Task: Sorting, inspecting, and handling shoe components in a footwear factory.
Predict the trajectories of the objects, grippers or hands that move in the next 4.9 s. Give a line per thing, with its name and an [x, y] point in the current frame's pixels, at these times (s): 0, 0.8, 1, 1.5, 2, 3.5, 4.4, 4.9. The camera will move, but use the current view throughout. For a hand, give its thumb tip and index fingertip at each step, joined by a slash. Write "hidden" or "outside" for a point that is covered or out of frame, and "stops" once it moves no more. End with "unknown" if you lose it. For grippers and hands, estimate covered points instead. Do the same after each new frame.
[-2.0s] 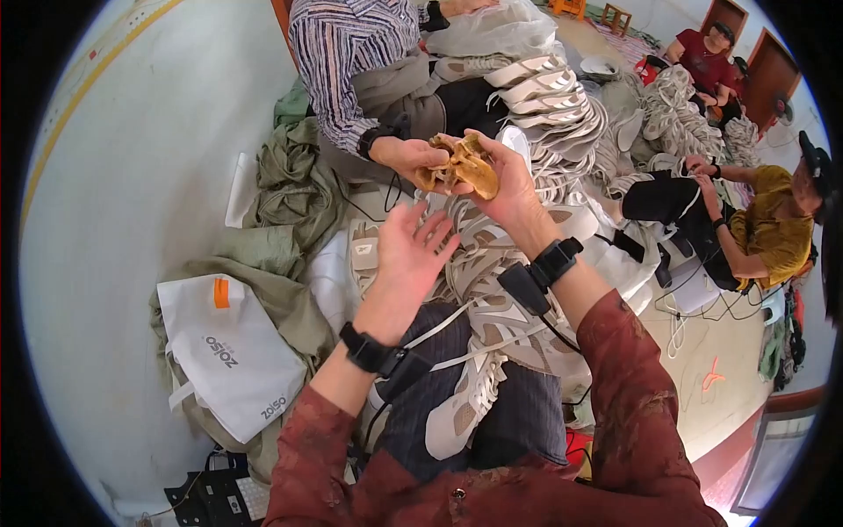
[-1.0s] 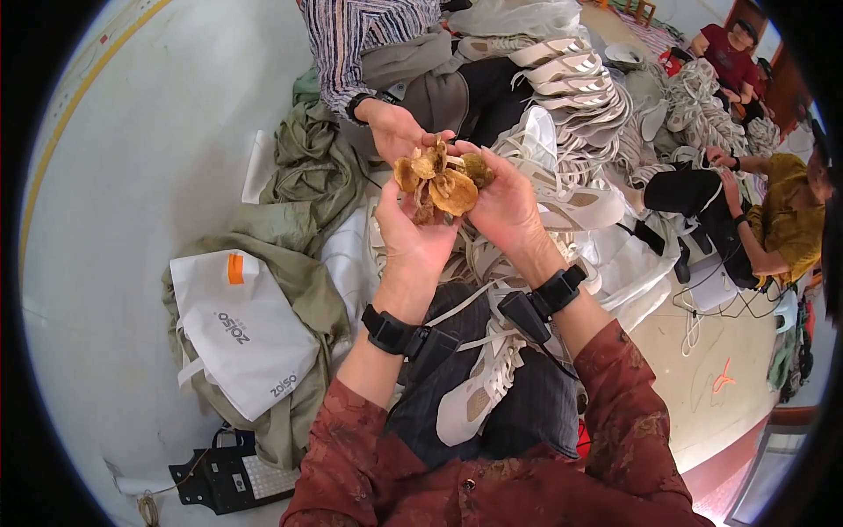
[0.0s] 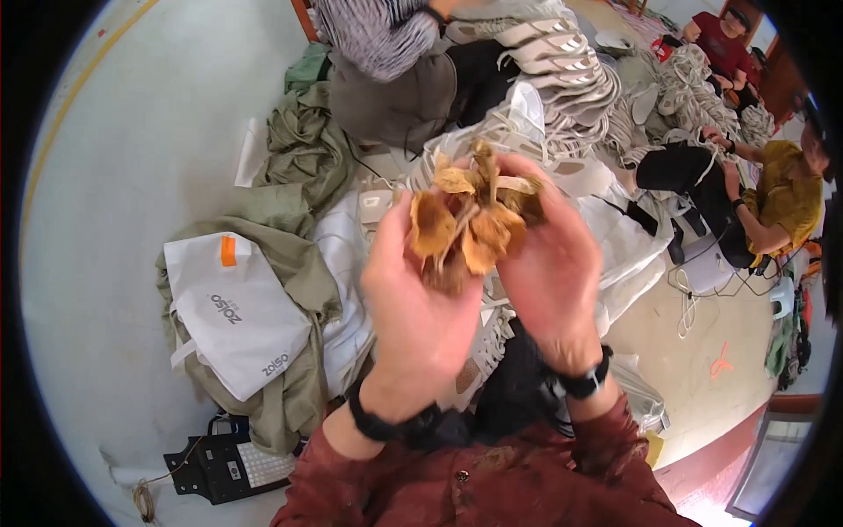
bunch of dried mushrooms: [472, 217] [535, 355] [552, 356] [573, 414] [541, 419] [522, 426] [515, 413] [504, 421]
large orange mushroom cap: [493, 235] [559, 372] [572, 366] [580, 424] [549, 427] [534, 430] [529, 415] [527, 418]
left hand: [395, 199]/[442, 171] [462, 314]/[528, 287] [489, 324]/[550, 282] [544, 418]/[575, 364] [504, 433]/[528, 375] [494, 452]/[518, 390] [484, 423]/[504, 382] [485, 421]/[506, 384]
right hand: [560, 190]/[496, 158] [628, 329]/[568, 267] [626, 326]/[578, 283] [621, 395]/[601, 367] [598, 401]/[570, 379] [545, 391]/[548, 367] [545, 447]/[536, 437] [514, 439]/[513, 436]

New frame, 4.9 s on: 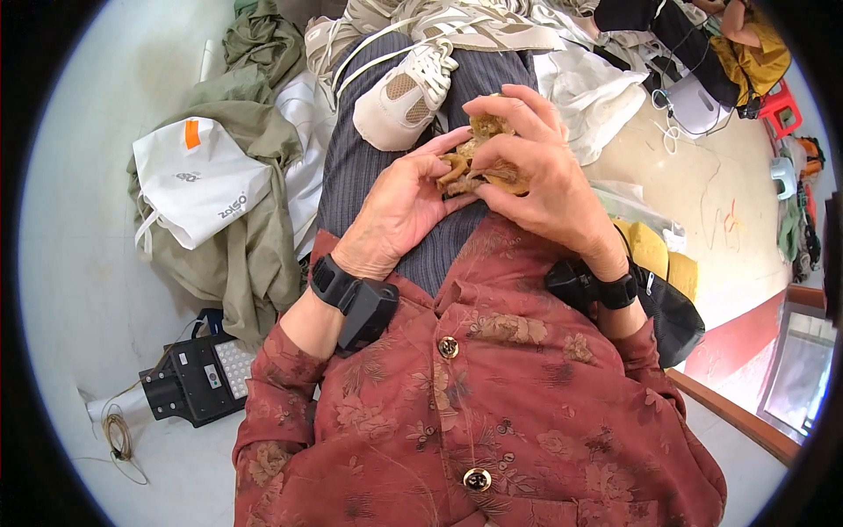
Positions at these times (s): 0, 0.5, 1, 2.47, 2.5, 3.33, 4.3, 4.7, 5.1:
small pale dried mushroom: hidden [481, 140] [500, 129] [653, 53] [653, 53] [675, 58] [684, 35] hidden hidden
large orange mushroom cap: [507, 169] [507, 176] [502, 178] [474, 172] [473, 173] [477, 171] [496, 172] [501, 173] [504, 176]
left hand: [449, 163]/[470, 131] [450, 158]/[472, 133] [447, 168]/[471, 138] [432, 173]/[456, 138] [431, 173]/[456, 138] [437, 172]/[459, 137] [445, 165]/[466, 136] stops
right hand: [493, 181]/[487, 168] [506, 147]/[500, 141] [527, 135]/[508, 139] [661, 58]/[652, 53] [663, 59]/[654, 54] [675, 61]/[675, 64] [696, 54]/[691, 48] [630, 43]/[619, 40] [532, 178]/[531, 168]

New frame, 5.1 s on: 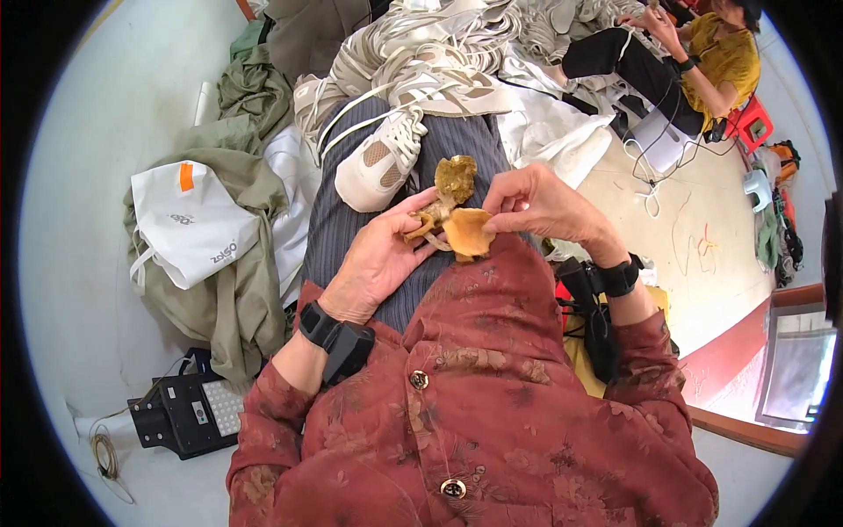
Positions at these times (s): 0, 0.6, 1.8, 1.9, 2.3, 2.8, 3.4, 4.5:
bunch of dried mushrooms: [443, 211] [424, 211] [426, 209] [422, 208] [448, 208] [442, 198] [439, 198] [428, 209]
large orange mushroom cap: [468, 231] [592, 89] [642, 105] [638, 105] [621, 124] [552, 153] [514, 200] [523, 212]
left hand: [416, 223]/[438, 191] [399, 231]/[422, 198] [406, 225]/[428, 195] [402, 225]/[422, 195] [421, 224]/[440, 193] [417, 207]/[434, 185] [422, 208]/[439, 181] [416, 205]/[430, 181]
right hand: [492, 231]/[492, 222] [597, 99]/[599, 95] [644, 113]/[646, 106] [639, 114]/[637, 106] [628, 124]/[614, 115] [547, 120]/[532, 119] [477, 162]/[475, 156] [496, 166]/[495, 181]

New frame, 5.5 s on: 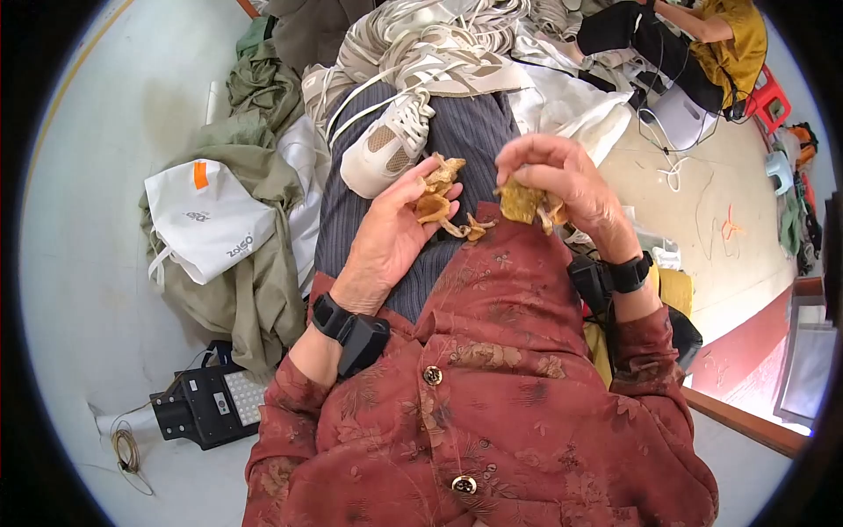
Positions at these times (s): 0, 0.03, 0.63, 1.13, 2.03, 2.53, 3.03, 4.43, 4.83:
bunch of dried mushrooms: [439, 195] [439, 194] [462, 202] [472, 197] [478, 196] [498, 184] [514, 158] [540, 125] [531, 120]
large orange mushroom cap: [553, 215] [555, 217] [524, 207] [536, 196] [545, 196] hidden hidden hidden hidden
left hand: [423, 183]/[439, 161] [422, 183]/[439, 162] [426, 177]/[451, 186] [409, 169]/[452, 169] [446, 230]/[445, 158] [451, 226]/[455, 172] [453, 113]/[460, 99] [516, 85]/[526, 87] [492, 95]/[504, 92]
right hand: [525, 168]/[512, 164] [524, 173]/[509, 169] [482, 177]/[473, 170] [494, 160]/[486, 158] [512, 154]/[503, 151] [513, 158]/[505, 152] [533, 156]/[520, 143] [563, 119]/[556, 101] [558, 104]/[548, 90]

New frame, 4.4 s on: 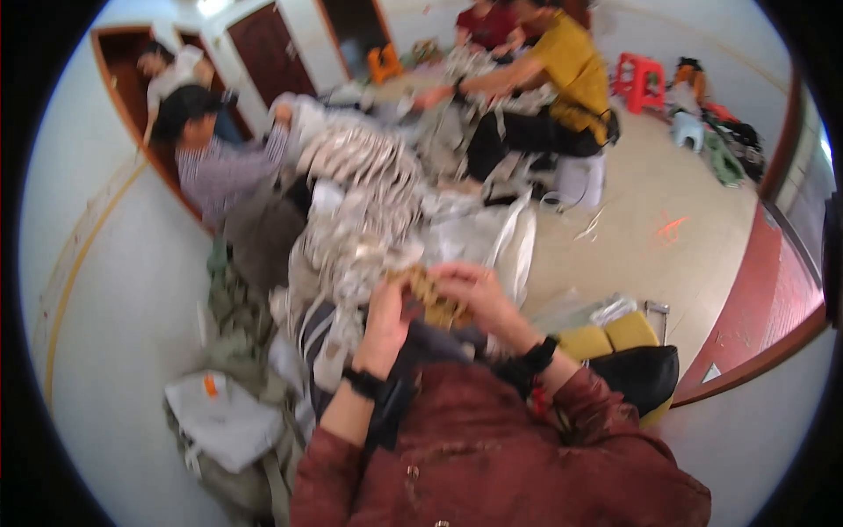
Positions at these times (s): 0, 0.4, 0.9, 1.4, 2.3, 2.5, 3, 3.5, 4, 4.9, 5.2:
bunch of dried mushrooms: [432, 296] [420, 301] [370, 310] [355, 330] [366, 316] [384, 310] [392, 307] [410, 304] [418, 230] [362, 136] [340, 129]
left hand: [406, 274]/[414, 271] [389, 295]/[398, 286] [344, 285]/[365, 274] [325, 302]/[342, 296] [338, 299]/[350, 296] [371, 298]/[364, 289] [387, 298]/[370, 273] [404, 306]/[375, 267] [318, 299]/[326, 286] [341, 345]/[347, 337] [343, 340]/[346, 331]
right hand: [441, 287]/[432, 275] [425, 284]/[416, 277] [361, 293]/[355, 286] [324, 315]/[319, 292] [399, 301]/[378, 309] [402, 283]/[376, 291] [398, 282]/[381, 280] [400, 284]/[389, 282] [414, 201]/[410, 202] [355, 115]/[354, 120] [329, 110]/[332, 115]

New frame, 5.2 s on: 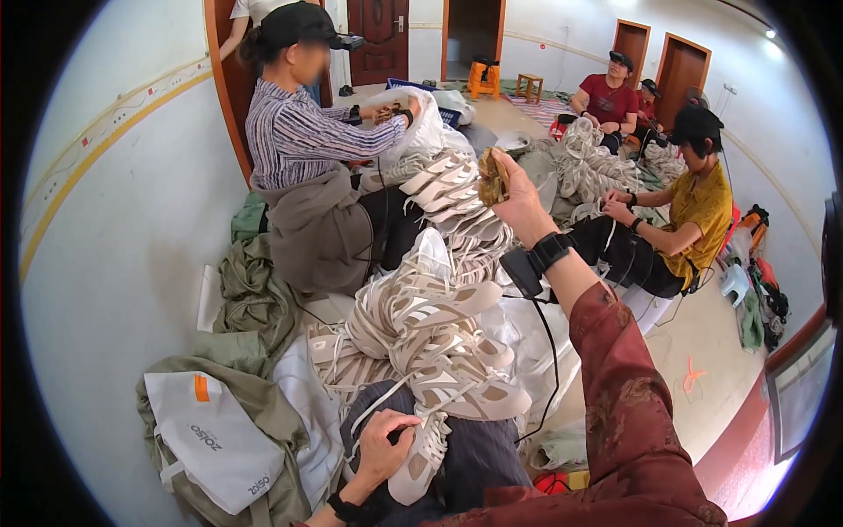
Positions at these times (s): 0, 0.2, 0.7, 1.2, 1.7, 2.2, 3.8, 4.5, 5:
bunch of dried mushrooms: [493, 178] [480, 174] [473, 171] [464, 174] [457, 167] [456, 153] [403, 140] hidden hidden
left hand: [411, 431]/[418, 423] [408, 424]/[411, 411] [409, 396]/[412, 387] [407, 393]/[411, 388] [407, 392]/[409, 388] [407, 391]/[407, 388] [404, 389]/[403, 390] [412, 395]/[409, 394] [401, 423]/[404, 412]
right hand: [495, 151]/[491, 156] [482, 147]/[477, 152] [474, 147]/[469, 151] [462, 148]/[460, 152] [463, 140]/[454, 144] [468, 139]/[453, 147] [447, 145]/[433, 148] [443, 371]/[433, 378] [473, 456]/[464, 458]

